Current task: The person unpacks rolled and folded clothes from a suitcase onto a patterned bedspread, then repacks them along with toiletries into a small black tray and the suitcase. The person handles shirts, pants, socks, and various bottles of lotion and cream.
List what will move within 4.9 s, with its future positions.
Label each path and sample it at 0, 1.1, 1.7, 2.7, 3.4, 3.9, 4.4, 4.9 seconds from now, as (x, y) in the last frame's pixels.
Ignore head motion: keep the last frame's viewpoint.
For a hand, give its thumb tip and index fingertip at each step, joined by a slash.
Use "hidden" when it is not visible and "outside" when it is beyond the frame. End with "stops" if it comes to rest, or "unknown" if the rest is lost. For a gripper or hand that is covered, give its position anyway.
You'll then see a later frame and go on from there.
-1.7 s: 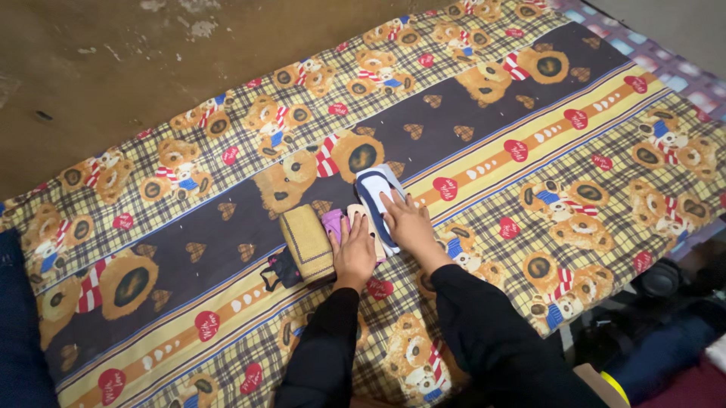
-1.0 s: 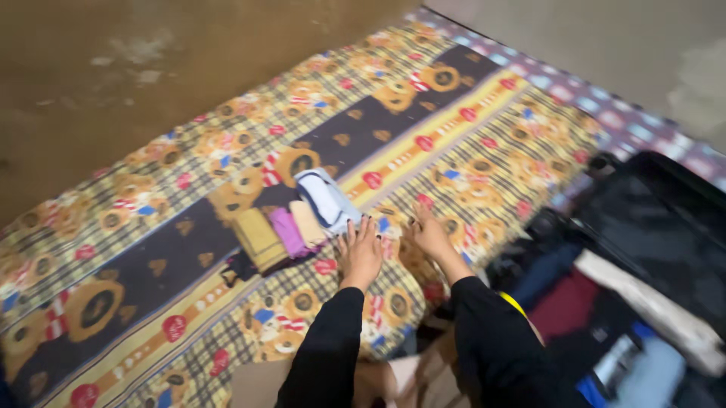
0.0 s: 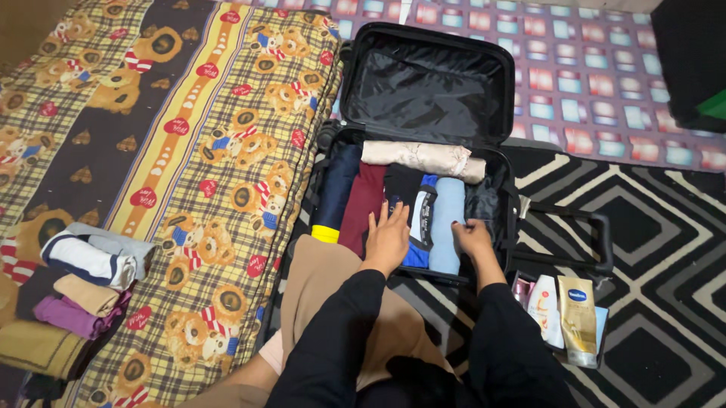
light blue rolled garment: (447, 224) (445, 203) (288, 189) (23, 264) (35, 278) (26, 285) (38, 283) (40, 289)
left hand: (407, 229)/(405, 207) (402, 219)/(400, 201) (286, 212)/(271, 195) (29, 289)/(18, 281) (56, 291)/(33, 293) (49, 289)/(23, 281) (55, 287)/(32, 282) (148, 266)/(121, 253)
right hand: (452, 222)/(468, 221) (450, 214)/(449, 207) (308, 195)/(299, 192) (40, 265)/(37, 252) (43, 277)/(44, 259) (43, 279)/(32, 264) (70, 276)/(57, 261) (199, 238)/(182, 219)

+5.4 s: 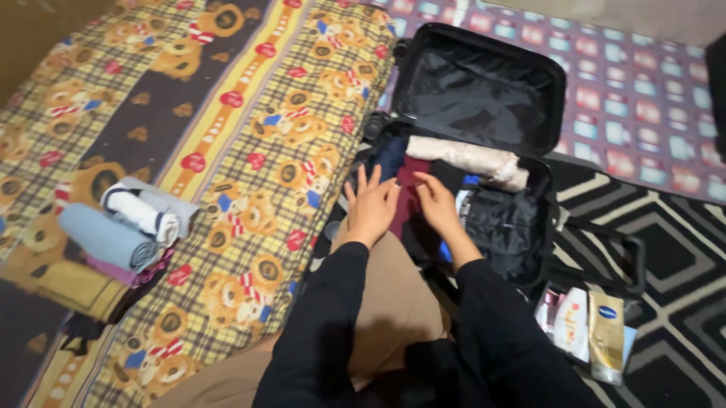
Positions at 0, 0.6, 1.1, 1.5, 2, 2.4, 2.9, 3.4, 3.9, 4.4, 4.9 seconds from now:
black folded garment with small logo: (440, 187) (440, 187) (441, 204) (450, 191) (286, 163) (132, 217) (76, 250) (64, 259) (83, 255) (94, 253) (94, 253)
left hand: (396, 189)/(394, 180) (419, 207)/(422, 191) (419, 205)/(422, 187) (415, 196)/(416, 177) (264, 192)/(255, 176) (124, 241)/(113, 229) (90, 265)/(53, 261) (77, 267)/(39, 263) (93, 264)/(69, 259) (176, 226)/(145, 213) (385, 186)/(372, 162)
right hand: (420, 187)/(417, 175) (442, 214)/(446, 218) (435, 212)/(439, 205) (456, 199)/(456, 190) (301, 169)/(298, 158) (151, 217)/(148, 204) (95, 250)/(98, 237) (74, 253)/(43, 237) (82, 249)/(67, 235) (233, 192)/(220, 172) (431, 181)/(427, 164)

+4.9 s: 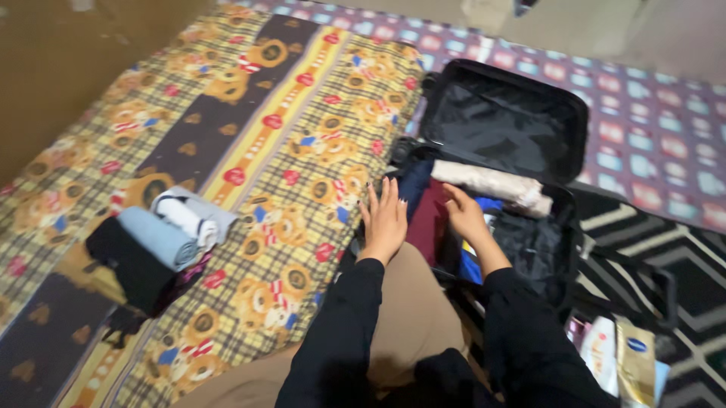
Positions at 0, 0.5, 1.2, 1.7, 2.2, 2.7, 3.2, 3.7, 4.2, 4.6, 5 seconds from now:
patterned cream satin roll: (488, 184) (488, 184) (486, 178) (503, 164) (368, 153) (179, 238) (76, 310) (106, 297) (94, 299) (95, 304) (89, 311)
left hand: (404, 204)/(393, 180) (466, 207)/(458, 186) (436, 182)/(427, 164) (412, 180)/(402, 162) (328, 182)/(314, 167) (191, 255)/(153, 251) (97, 316)/(58, 331) (125, 299)/(97, 310) (109, 310)/(83, 315) (120, 311)/(94, 311) (180, 271)/(153, 265)
right hand: (450, 203)/(446, 186) (517, 212)/(517, 207) (484, 164)/(479, 171) (497, 160)/(499, 156) (370, 161)/(366, 150) (188, 242)/(183, 234) (82, 313)/(77, 305) (106, 302)/(110, 280) (101, 288)/(74, 277) (104, 288)/(78, 278) (201, 236)/(176, 224)

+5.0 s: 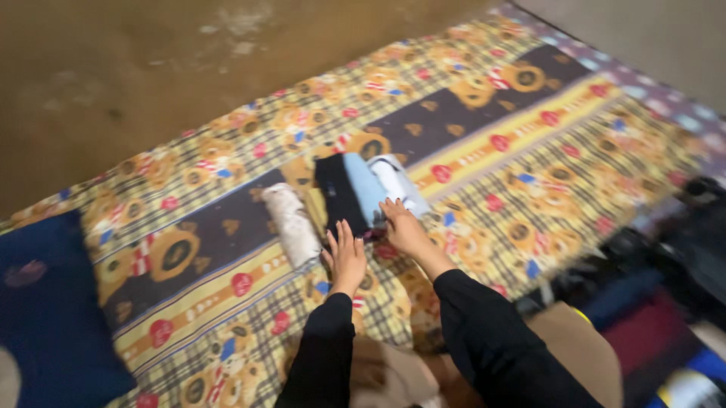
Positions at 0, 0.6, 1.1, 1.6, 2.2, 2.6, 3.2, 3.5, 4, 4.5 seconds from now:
beige satin roll: outside outside outside outside outside (646, 281) (369, 204) (304, 205) (293, 207) (287, 209)
left hand: (359, 240)/(343, 222) (561, 286)/(559, 256) (715, 378)/(720, 346) (690, 355)/(694, 325) (692, 321)/(681, 287) (586, 282)/(559, 242) (364, 235)/(355, 216) (309, 230)/(298, 217) (301, 229)/(291, 222) (295, 227)/(281, 216)
right hand: (392, 223)/(381, 202) (607, 293)/(606, 276) (720, 390)/(721, 387) outside outside (615, 269)/(626, 248) (372, 201)/(372, 181) (307, 200)/(308, 187) (298, 205)/(297, 179) (284, 209)/(279, 188)

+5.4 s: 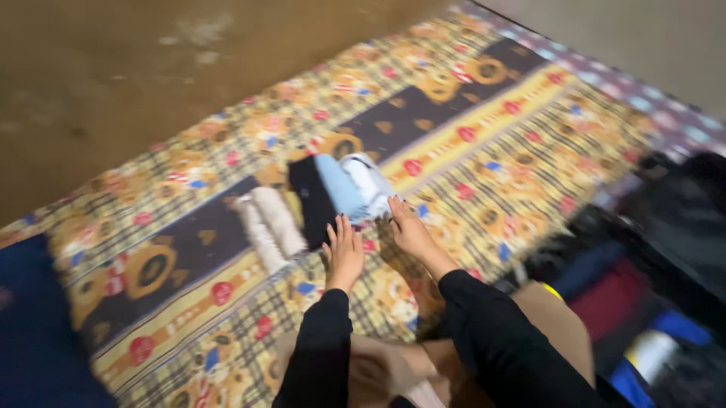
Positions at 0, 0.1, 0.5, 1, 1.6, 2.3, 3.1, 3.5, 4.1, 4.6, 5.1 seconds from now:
royal blue printed rolled shirt: (650, 355) (650, 355) (650, 355) (650, 355) (631, 364) (684, 310) (374, 206) (302, 192) (286, 204) (282, 204) (281, 214)
left hand: (358, 234)/(344, 217) (387, 238)/(374, 218) (521, 267)/(514, 237) (642, 339)/(642, 313) (632, 349)/(635, 330) (628, 317)/(618, 284) (374, 235)/(360, 213) (275, 226)/(267, 210) (290, 229)/(275, 211) stops
right hand: (393, 223)/(391, 197) (422, 230)/(425, 204) (561, 265)/(575, 239) (680, 354)/(687, 343) (621, 362)/(625, 369) (673, 314)/(670, 304) (379, 213)/(380, 195) (304, 193)/(309, 183) (287, 204)/(299, 190) (287, 205)/(281, 188) (307, 194)/(304, 176)

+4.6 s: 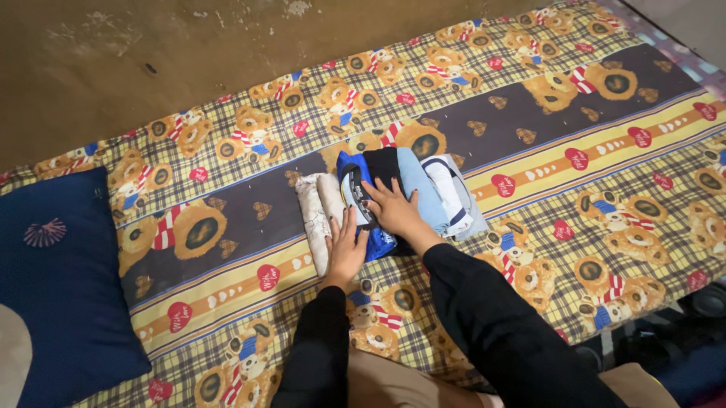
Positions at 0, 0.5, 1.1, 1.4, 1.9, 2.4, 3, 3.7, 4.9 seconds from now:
dark grey rolled garment: outside outside outside outside outside outside outside (717, 346) (387, 185)
left hand: (366, 232)/(351, 207) (364, 233)/(351, 209) (490, 283)/(483, 250) (621, 360)/(625, 322) outside outside outside (623, 346)/(617, 313) (375, 211)/(359, 190)
right hand: (367, 204)/(364, 182) (393, 197)/(394, 174) (562, 268)/(568, 246) (686, 357)/(693, 337) outside outside outside (671, 324)/(672, 296) (389, 178)/(391, 165)

